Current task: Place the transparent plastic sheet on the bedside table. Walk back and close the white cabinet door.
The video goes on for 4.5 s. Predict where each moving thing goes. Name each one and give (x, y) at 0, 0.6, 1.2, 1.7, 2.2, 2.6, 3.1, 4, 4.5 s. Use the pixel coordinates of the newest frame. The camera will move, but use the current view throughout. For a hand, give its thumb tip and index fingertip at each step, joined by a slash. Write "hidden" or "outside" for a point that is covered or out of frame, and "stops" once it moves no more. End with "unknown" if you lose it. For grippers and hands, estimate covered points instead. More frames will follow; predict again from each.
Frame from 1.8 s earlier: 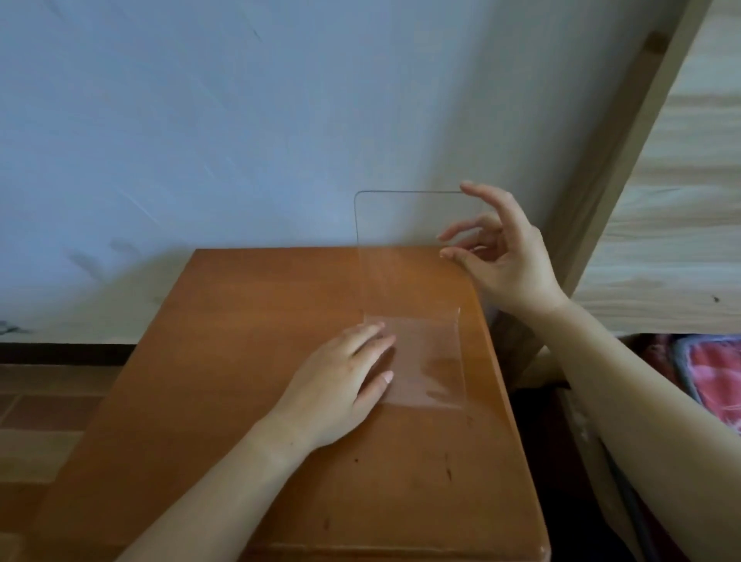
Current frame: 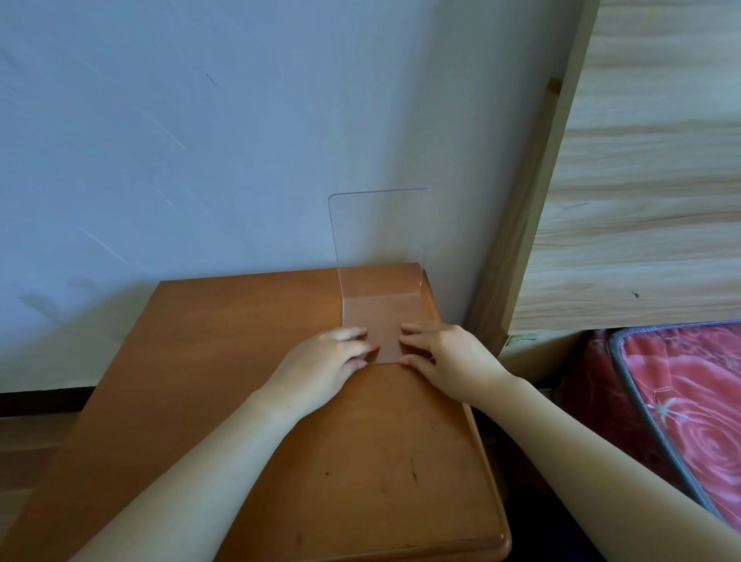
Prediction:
transparent L-shaped plastic sheet: (381, 273) (383, 245) stops
right hand: (400, 354)/(395, 331) (397, 316)/(399, 297) (398, 305)/(396, 286) (401, 303)/(397, 285) (403, 310)/(397, 295) (401, 305)/(399, 279) (392, 270)/(394, 236) unknown

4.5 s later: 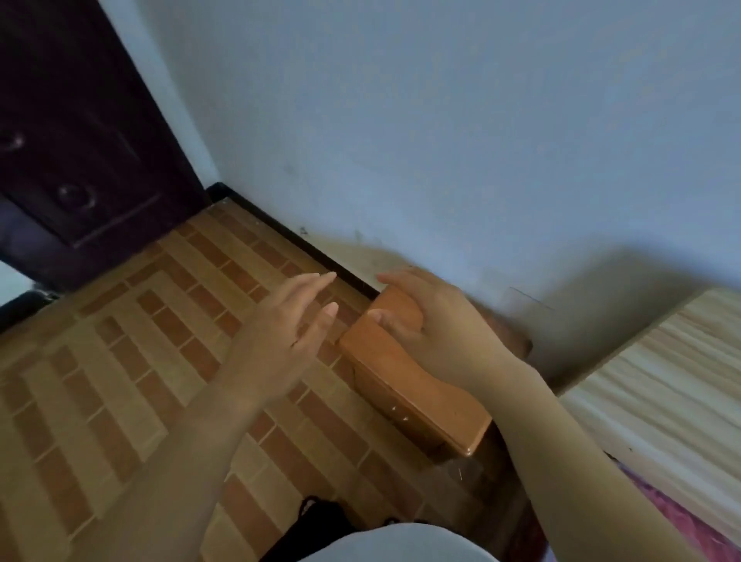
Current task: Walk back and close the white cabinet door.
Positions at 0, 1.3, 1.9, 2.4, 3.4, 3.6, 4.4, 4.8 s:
left hand: (337, 303)/(338, 269) outside outside outside outside outside unknown
right hand: (366, 309)/(368, 266) outside outside outside outside outside unknown

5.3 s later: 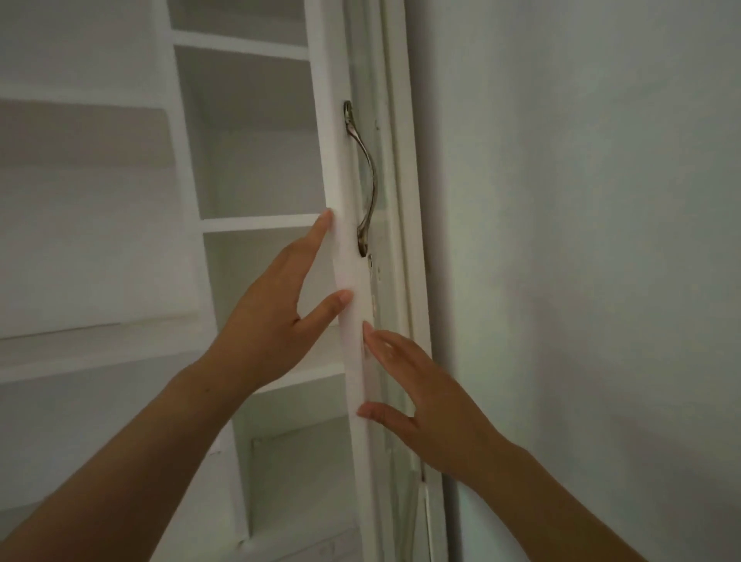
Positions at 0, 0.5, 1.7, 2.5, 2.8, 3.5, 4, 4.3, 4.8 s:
white cabinet door with glass pane: (370, 249) (329, 241) (296, 234) stops
left hand: (354, 292)/(328, 204) (275, 290)/(251, 207) (215, 290)/(196, 230) (217, 291)/(198, 235) (218, 293)/(199, 235) (218, 296)/(201, 249) stops
right hand: (353, 409)/(361, 325) (282, 382)/(292, 296) (237, 343)/(246, 273) (240, 337)/(249, 274) stops

